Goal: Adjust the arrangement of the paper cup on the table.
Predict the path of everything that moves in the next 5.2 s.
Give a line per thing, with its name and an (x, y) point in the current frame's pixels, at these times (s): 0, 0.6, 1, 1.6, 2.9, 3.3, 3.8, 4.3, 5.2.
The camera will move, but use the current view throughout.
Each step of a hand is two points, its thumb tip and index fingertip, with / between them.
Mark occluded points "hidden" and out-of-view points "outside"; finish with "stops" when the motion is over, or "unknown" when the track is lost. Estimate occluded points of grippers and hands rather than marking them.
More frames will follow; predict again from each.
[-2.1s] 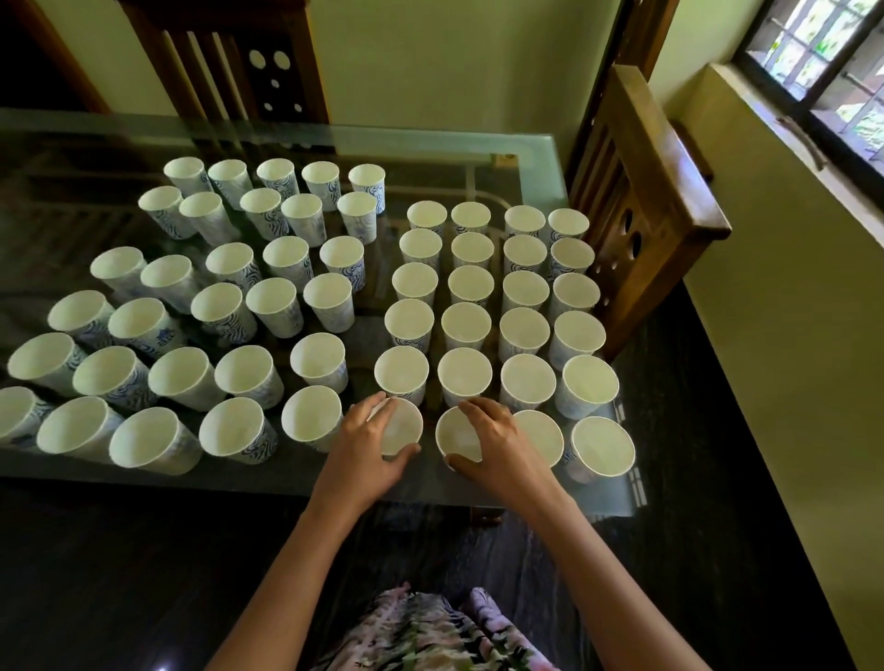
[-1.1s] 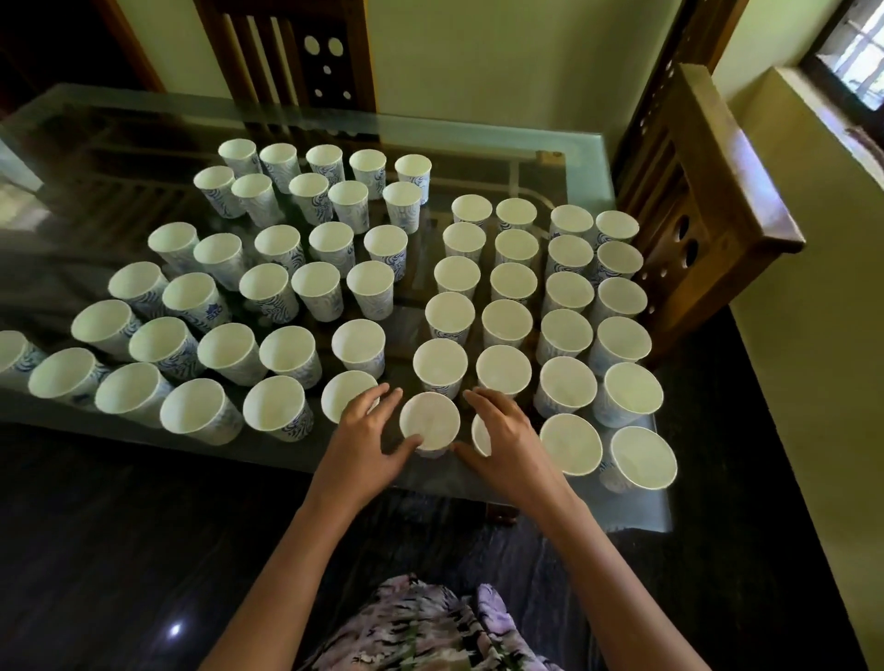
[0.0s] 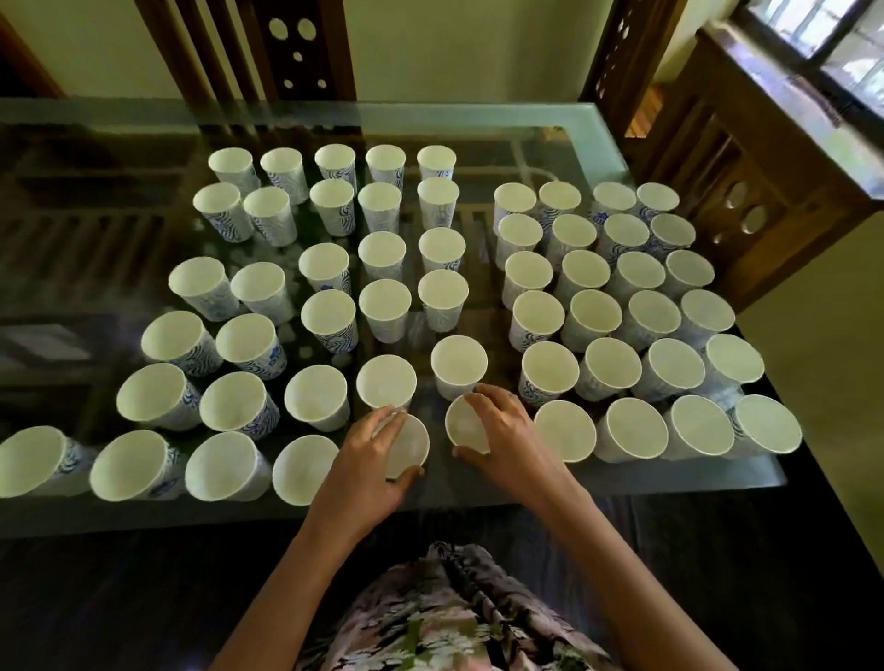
white paper cup with blue pattern: (403, 445) (422, 433) stops
white paper cup with blue pattern: (470, 425) (482, 429) (489, 433) stops
white paper cup with blue pattern: (387, 385) (387, 385) (387, 385) (387, 385) (419, 373) (430, 378) (430, 378) (430, 377) (423, 388)
white paper cup with blue pattern: (459, 365) (459, 365) (459, 365) (459, 365) (474, 372) (480, 376) (481, 378) (481, 379) (487, 394)
left hand: (419, 462)/(405, 403) (437, 461)/(420, 409) (448, 463)/(430, 408) (419, 402)/(397, 360) (438, 375)/(422, 329) (449, 378)/(433, 331) (449, 379)/(432, 330) (446, 378)/(432, 328) (407, 319)/(388, 282)
right hand: (454, 447)/(461, 386) (471, 454)/(473, 388) (477, 459)/(479, 389) (471, 406)/(473, 351) (463, 381)/(470, 330) (469, 384)/(478, 330) (470, 385)/(480, 329) (467, 385)/(480, 327) (439, 321)/(450, 276)

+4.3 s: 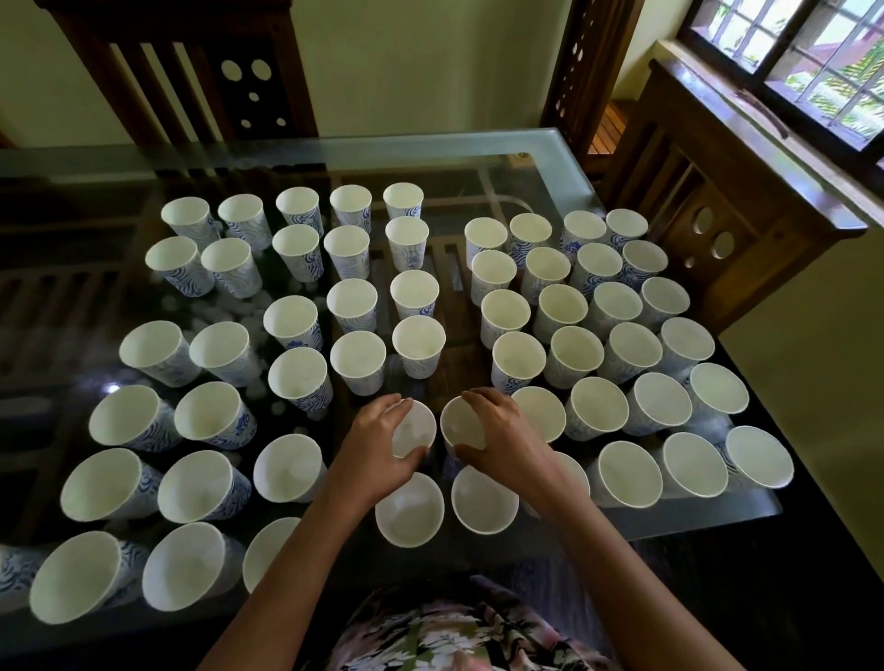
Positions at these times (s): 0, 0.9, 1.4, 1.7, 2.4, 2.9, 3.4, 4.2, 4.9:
white paper cup with blue pattern: (359, 362) (366, 360) (365, 358) (382, 364) (398, 376) (398, 376) (397, 388) stops
white paper cup with blue pattern: (418, 346) (418, 346) (415, 348) (430, 356) (451, 371) (452, 372) (460, 385) stops
white paper cup with blue pattern: (352, 306) (352, 306) (352, 306) (352, 306) (352, 306) (352, 306) (352, 306) (360, 302) (391, 317)
white paper cup with blue pattern: (414, 295) (414, 295) (414, 295) (414, 295) (414, 295) (414, 295) (414, 295) (409, 296) (436, 314)
left hand: (428, 439)/(410, 385) (383, 377)/(360, 336) (380, 365)/(356, 329) (397, 373)/(376, 333) (413, 380)/(395, 333) (412, 379)/(394, 331) (391, 333)/(370, 297) (378, 294)/(353, 259) (409, 317)/(391, 276)
right hand: (451, 446)/(459, 381) (417, 376)/(425, 326) (407, 357)/(410, 315) (424, 365)/(425, 318) (441, 379)/(443, 324) (442, 379)/(443, 323) (426, 336)/(428, 294) (393, 301)/(395, 264) (424, 318)/(425, 284)

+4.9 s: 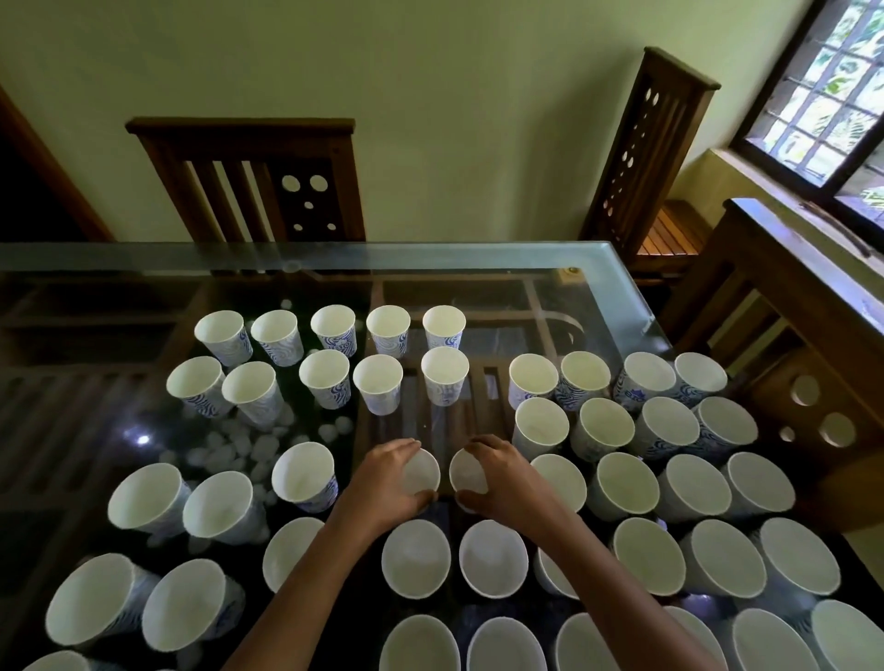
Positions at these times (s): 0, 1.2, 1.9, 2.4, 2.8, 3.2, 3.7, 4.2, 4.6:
white paper cup with blue pattern: (378, 383) (378, 383) (387, 380) (387, 379) (398, 390) (413, 407) (408, 409) (415, 413) (422, 421)
white paper cup with blue pattern: (445, 375) (445, 375) (443, 376) (440, 375) (447, 383) (464, 408) (469, 417) stops
left hand: (438, 485)/(422, 427) (442, 494)/(425, 434) (408, 378)/(390, 337) (401, 374)/(381, 336) (414, 389)/(396, 347) (427, 408)/(411, 361) (431, 419)/(415, 381) (434, 419)/(413, 370) (438, 430)/(421, 378)
right hand: (456, 491)/(460, 441) (460, 498)/(467, 436) (435, 387)/(440, 343) (428, 381)/(431, 343) (438, 390)/(440, 349) (455, 417)/(456, 371) (460, 427)/(462, 383) (460, 427)/(463, 381) (463, 436)/(465, 388)

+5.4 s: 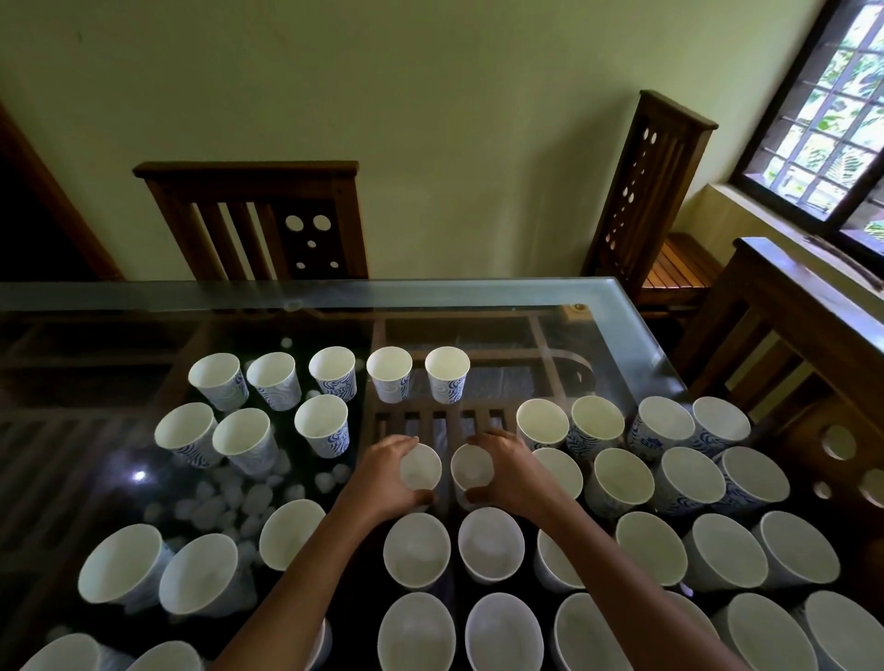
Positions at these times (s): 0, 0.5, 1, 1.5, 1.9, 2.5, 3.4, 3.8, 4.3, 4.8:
white paper cup with blue pattern: (389, 374) (389, 374) (389, 374) (389, 374) (395, 365) (405, 376) (425, 414) stops
white paper cup with blue pattern: (446, 374) (446, 374) (446, 374) (446, 374) (442, 367) (446, 377) (469, 414) stops
left hand: (439, 493)/(419, 430) (437, 489)/(421, 430) (441, 487)/(423, 428) (424, 391)/(408, 355) (415, 360)/(393, 325) (421, 372)/(403, 336) (439, 424)/(426, 379) stops
right hand: (465, 493)/(466, 433) (460, 486)/(465, 431) (461, 483)/(466, 429) (444, 405)/(448, 364) (432, 374)/(436, 334) (436, 383)/(439, 345) (462, 429)/(464, 378) stops

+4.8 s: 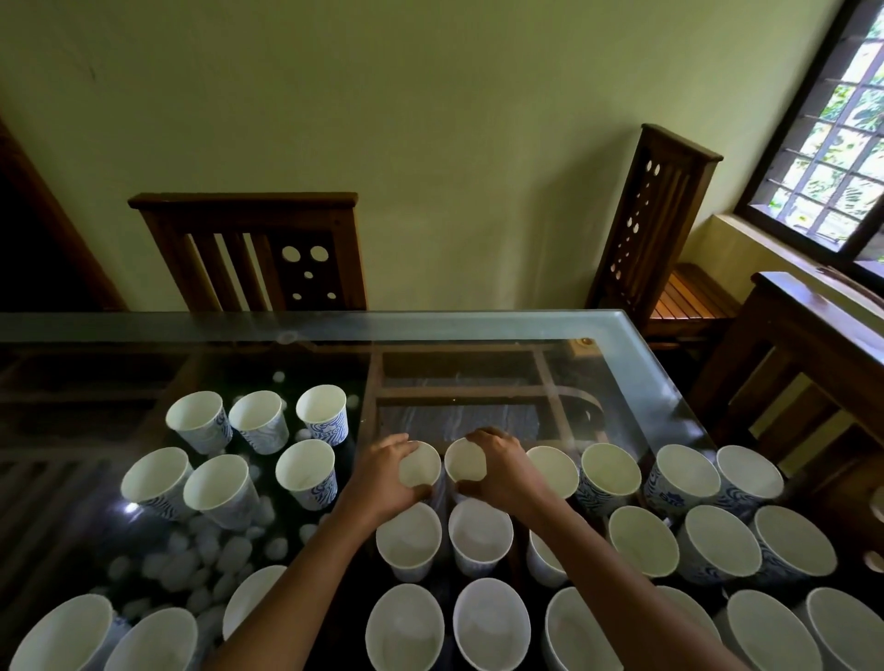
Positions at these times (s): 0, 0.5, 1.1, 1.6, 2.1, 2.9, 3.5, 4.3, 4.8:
white paper cup with blue pattern: (746, 477) (746, 477) (746, 477) (746, 477) (746, 477) (746, 477) (738, 471) (734, 467) (729, 464)
left hand: (434, 482)/(418, 430) (428, 543)/(408, 486) (528, 517)/(504, 463) (573, 488)/(539, 441) (570, 484)/(541, 434) (591, 475)/(562, 425) (710, 489)/(674, 440) (702, 480)/(671, 431) (699, 477)/(670, 430)
right hand: (456, 479)/(464, 425) (463, 544)/(468, 484) (587, 518)/(588, 475) (614, 491)/(611, 441) (607, 487)/(603, 437) (637, 469)/(634, 427) (732, 487)/(729, 457) (728, 484)/(726, 456) (723, 478)/(723, 442)

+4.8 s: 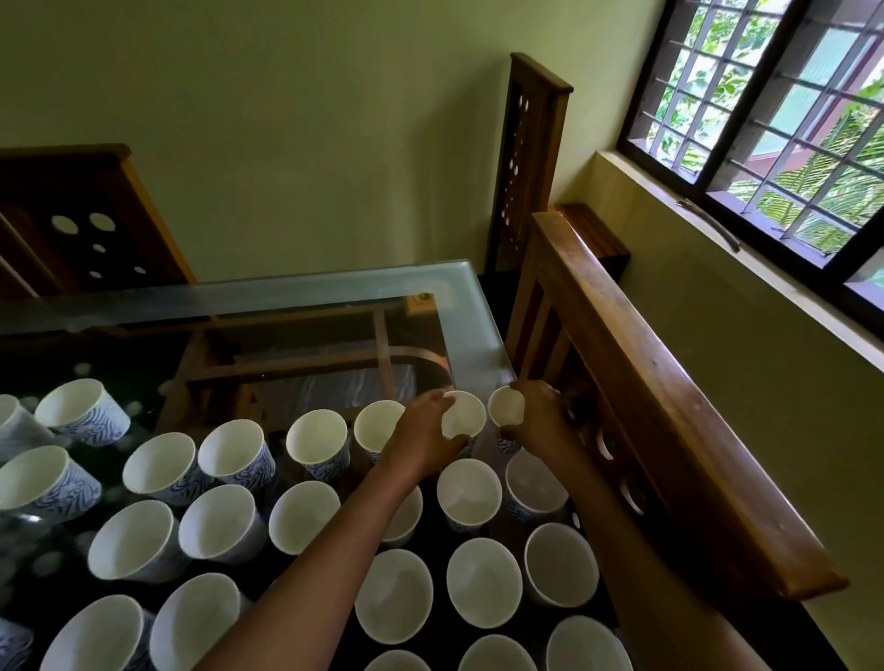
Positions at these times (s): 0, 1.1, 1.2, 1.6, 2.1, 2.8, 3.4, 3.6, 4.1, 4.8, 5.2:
left hand: (468, 429)/(452, 383) (408, 526)/(389, 470) (403, 534)/(381, 477) (381, 548)/(361, 491) (303, 554)/(279, 501) (320, 531)/(295, 479) (415, 510)/(397, 458) (466, 504)/(445, 453) (487, 508)/(464, 449) (387, 602)/(368, 531) (312, 641)/(287, 570)
right hand: (499, 425)/(508, 389) (466, 508)/(472, 465) (458, 516)/(466, 464) (431, 531)/(435, 481) (368, 530)/(376, 468) (370, 524)/(381, 460) (472, 492)/(476, 450) (516, 501)/(520, 475) (520, 492)/(530, 458) (439, 585)/(444, 519) (370, 632)/(383, 547)

